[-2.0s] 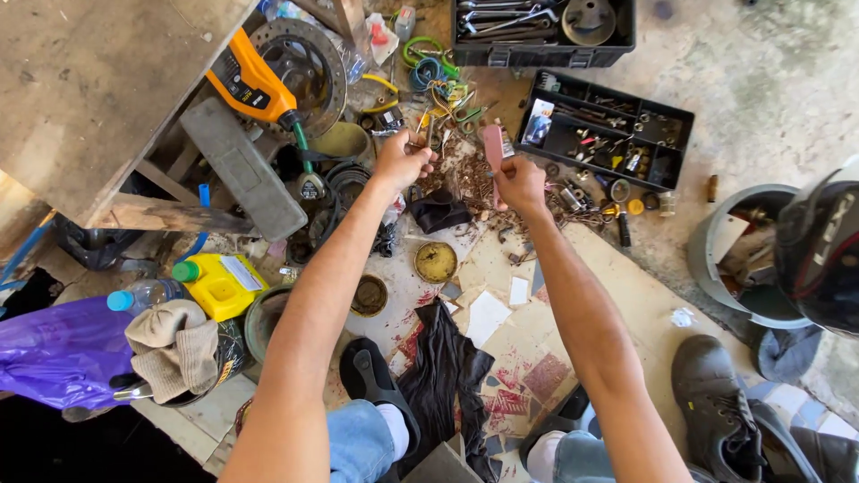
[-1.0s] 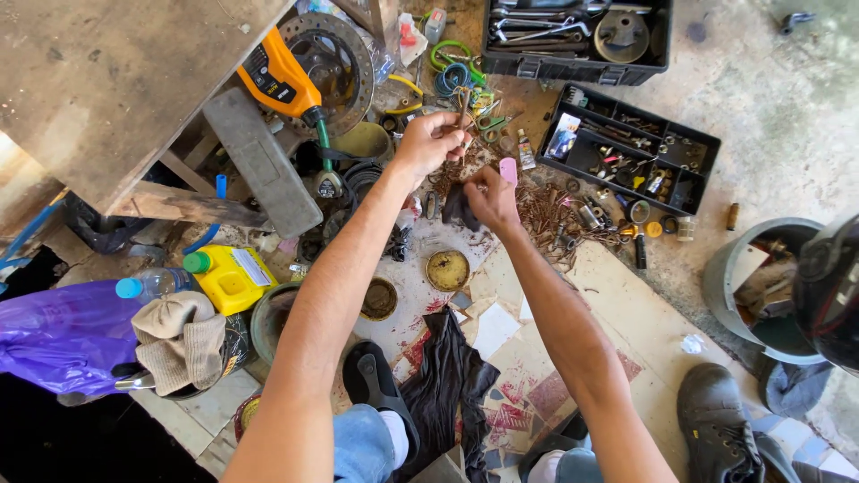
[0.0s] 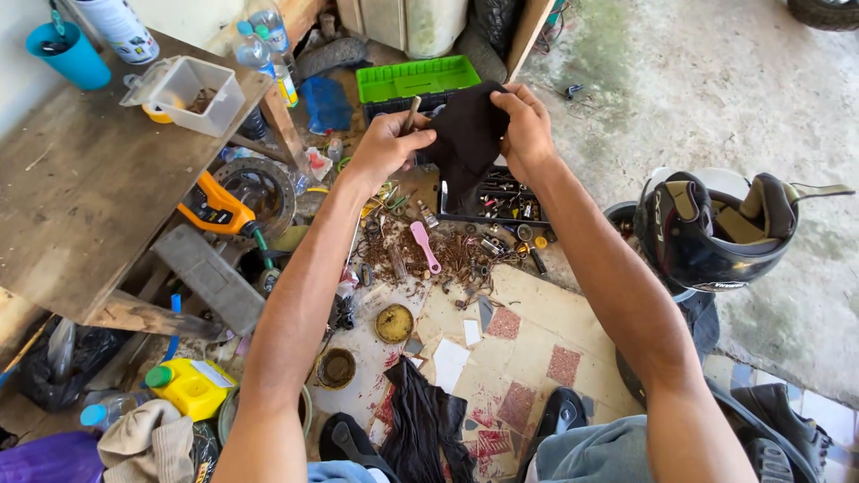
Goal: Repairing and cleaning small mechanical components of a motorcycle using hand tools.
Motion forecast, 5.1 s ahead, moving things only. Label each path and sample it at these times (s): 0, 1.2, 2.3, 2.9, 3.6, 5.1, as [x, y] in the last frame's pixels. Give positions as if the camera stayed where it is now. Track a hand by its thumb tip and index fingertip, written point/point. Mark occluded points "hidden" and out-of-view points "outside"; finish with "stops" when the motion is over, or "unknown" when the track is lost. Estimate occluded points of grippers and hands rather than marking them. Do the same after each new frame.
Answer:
dark cleaning cloth: [466, 137] [400, 115] [415, 109] [410, 112] [449, 76] [427, 142]
thin metal rod: [411, 115] hidden [387, 102] [387, 103] [386, 104] [393, 129]
left hand: [434, 134]/[433, 133] [387, 113]/[384, 114] [392, 104]/[375, 113] [385, 98]/[386, 117] [372, 109]/[367, 101] [399, 140]/[387, 131]
right hand: [497, 95]/[497, 93] [400, 94]/[394, 83] [418, 74]/[411, 82] [412, 79]/[406, 84] [472, 42]/[458, 26] [412, 100]/[411, 110]

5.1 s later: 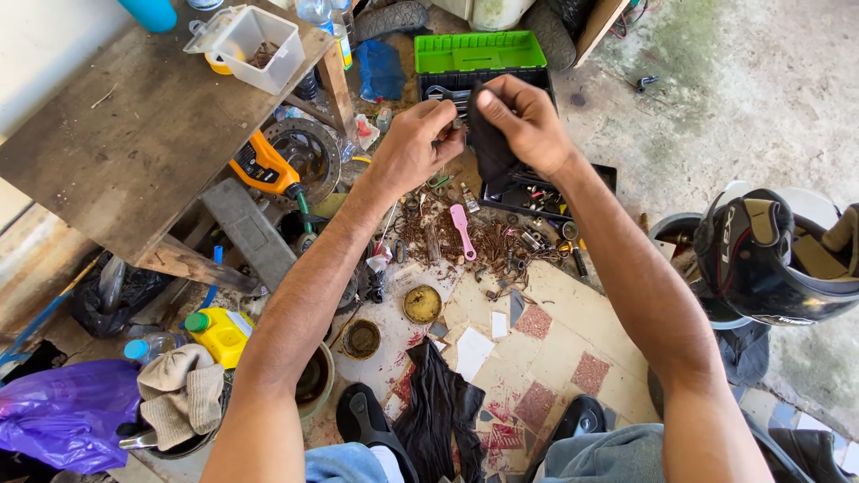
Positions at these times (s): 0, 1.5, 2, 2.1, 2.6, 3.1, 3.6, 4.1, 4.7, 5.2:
dark cleaning cloth: [490, 141] [517, 110] [465, 123] [462, 127] [496, 154] [446, 177] [418, 214] [409, 219] stops
thin metal rod: [456, 123] [488, 106] [444, 83] [442, 89] [460, 123] [412, 159] [399, 180] [419, 151] [514, 126] [576, 99]
left hand: [461, 136]/[450, 125] [488, 117]/[487, 93] [458, 85]/[448, 79] [453, 92]/[449, 90] [460, 127]/[454, 126] [412, 170]/[407, 167] [404, 185]/[400, 186] [417, 149]/[425, 162] [507, 121]/[507, 123] [547, 112]/[553, 107]
right hand: [482, 95]/[478, 104] [517, 65]/[495, 73] [461, 111]/[463, 66] [458, 118]/[464, 91] [481, 147]/[479, 148] [443, 163]/[446, 164] [422, 205]/[433, 199] [443, 144]/[433, 154] [535, 118]/[533, 125] [590, 120]/[581, 112]

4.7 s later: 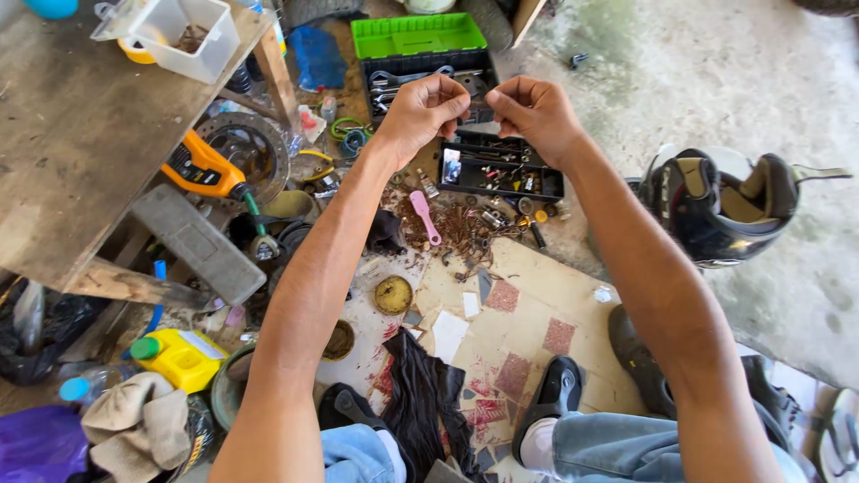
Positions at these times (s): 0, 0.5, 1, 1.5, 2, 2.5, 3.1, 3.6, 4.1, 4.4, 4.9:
thin metal rod: [478, 102] [524, 85] [505, 104] [487, 127] [482, 139] stops
left hand: [467, 98]/[467, 101] [503, 88]/[508, 82] [486, 115]/[487, 109] [472, 133]/[467, 129] [465, 145]/[458, 132] [466, 141]/[461, 133] [483, 150]/[475, 137] [474, 170]/[464, 152] [474, 176]/[463, 156] [472, 177]/[464, 164] [478, 160]/[471, 143]
right hand: [494, 94]/[492, 102] [545, 94]/[536, 87] [522, 104]/[518, 102] [504, 129]/[500, 128] [499, 141]/[501, 136] [514, 139]/[516, 134] [499, 148]/[504, 151] [492, 150]/[498, 152] [497, 149]/[507, 154] [498, 140]/[505, 143] [506, 145]/[515, 145]

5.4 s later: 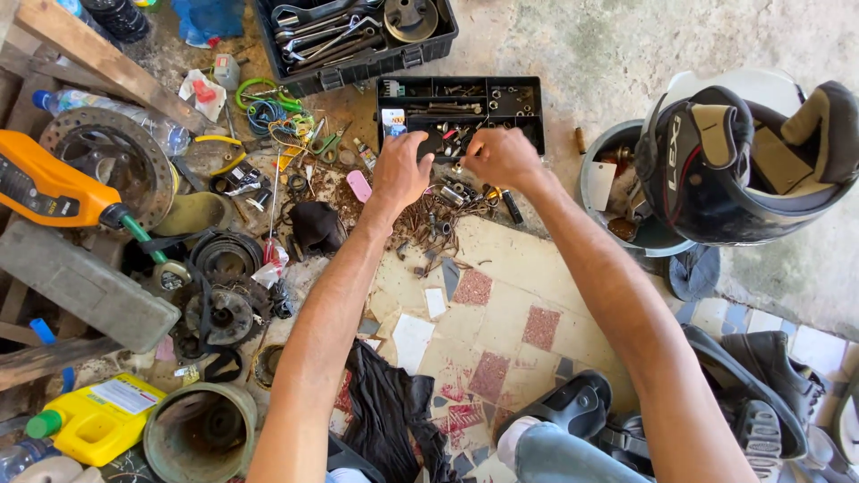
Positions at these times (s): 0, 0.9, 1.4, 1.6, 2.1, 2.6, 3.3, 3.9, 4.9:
folded brown sandpaper: hidden hidden hidden hidden hidden hidden [361, 204] [369, 115] [327, 126]
small copper-colored metal pin: hidden hidden [415, 189] [405, 171] [377, 159] [315, 171] [312, 162] [298, 111] [306, 127]
left hand: [431, 159]/[424, 134] [419, 194]/[412, 186] [412, 191]/[407, 185] [402, 179]/[395, 176] [377, 173]/[373, 162] [315, 174]/[318, 171] [310, 167]/[313, 163] [294, 117]/[296, 109] [321, 140]/[304, 143]
right hand: [467, 159]/[473, 153] [442, 187]/[441, 183] [435, 179]/[441, 169] [419, 166]/[423, 159] [387, 158]/[385, 157] [361, 193]/[361, 189] [356, 196]/[364, 196] [377, 124]/[367, 118] [305, 137]/[316, 133]

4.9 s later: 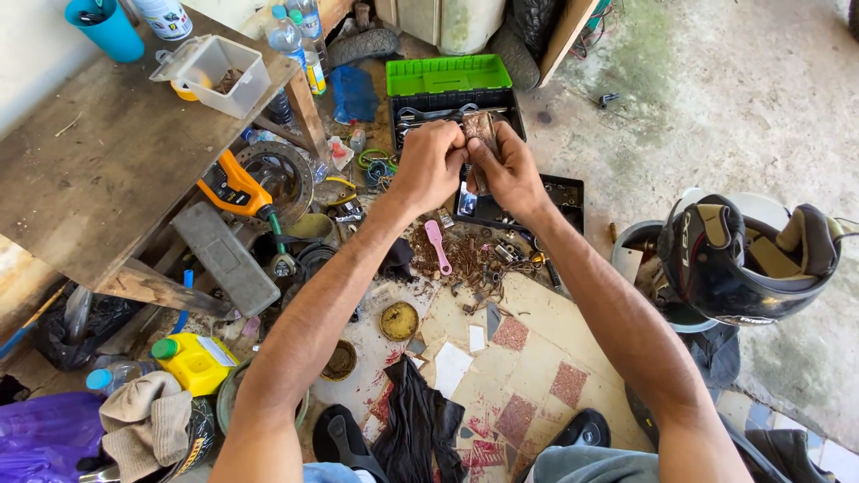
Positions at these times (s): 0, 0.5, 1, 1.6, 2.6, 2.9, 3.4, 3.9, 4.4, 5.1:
folded brown sandpaper: [479, 141] [497, 132] [482, 126] [473, 129] [514, 111] [468, 124] [462, 122] [463, 131] [479, 124] [502, 125]
small copper-colored metal pin: [460, 145] [482, 132] [464, 129] hidden [465, 138] [456, 136] [455, 140] [454, 143] [453, 145] [460, 138]
left hand: [464, 155]/[457, 153] [482, 143]/[479, 133] [458, 119]/[450, 156] [448, 121]/[454, 154] [456, 144]/[454, 142] [456, 143]/[453, 139] [454, 141]/[456, 140] [447, 138]/[452, 158] [444, 147]/[449, 169] [457, 148]/[447, 148]
right hand: [468, 143]/[469, 146] [492, 124]/[489, 118] [479, 130]/[485, 130] [472, 131]/[481, 117] [514, 105]/[519, 97] [470, 127]/[478, 112] [463, 127]/[473, 110] [464, 135]/[474, 118] [481, 124]/[489, 112] [502, 106]/[500, 112]

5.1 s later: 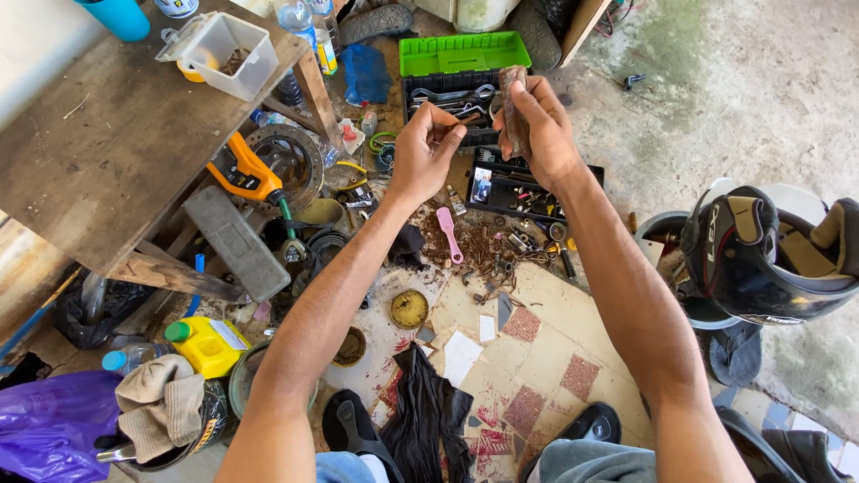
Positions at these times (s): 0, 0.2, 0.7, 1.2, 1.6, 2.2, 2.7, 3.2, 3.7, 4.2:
dark cleaning cloth: [408, 246] [408, 246] [408, 246] [408, 246] [408, 246] [408, 246] [417, 230] [445, 168] [495, 139] [509, 193]
folded brown sandpaper: [514, 105] [505, 106] [511, 105] [488, 131] [444, 180] [428, 188] [428, 188] hidden hidden hidden
small copper-colored metal pin: [468, 119] [469, 122] [476, 120] [441, 149] [413, 172] [405, 192] [411, 181] [430, 125] hidden hidden
left hand: [465, 130]/[455, 130] [467, 131]/[457, 128] [474, 133]/[465, 118] [436, 151]/[436, 143] [409, 179]/[415, 170] [399, 197]/[402, 189] [407, 182]/[410, 174] [426, 131]/[429, 118] [471, 135]/[489, 83] [499, 193]/[514, 161]
right hand: [514, 85]/[511, 91] [491, 107]/[499, 96] [489, 117]/[502, 90] [481, 122]/[484, 121] [444, 177]/[441, 175] [425, 208]/[433, 206] [416, 228]/[424, 226] [451, 158]/[455, 163] [512, 120]/[507, 92] [512, 180]/[513, 155]

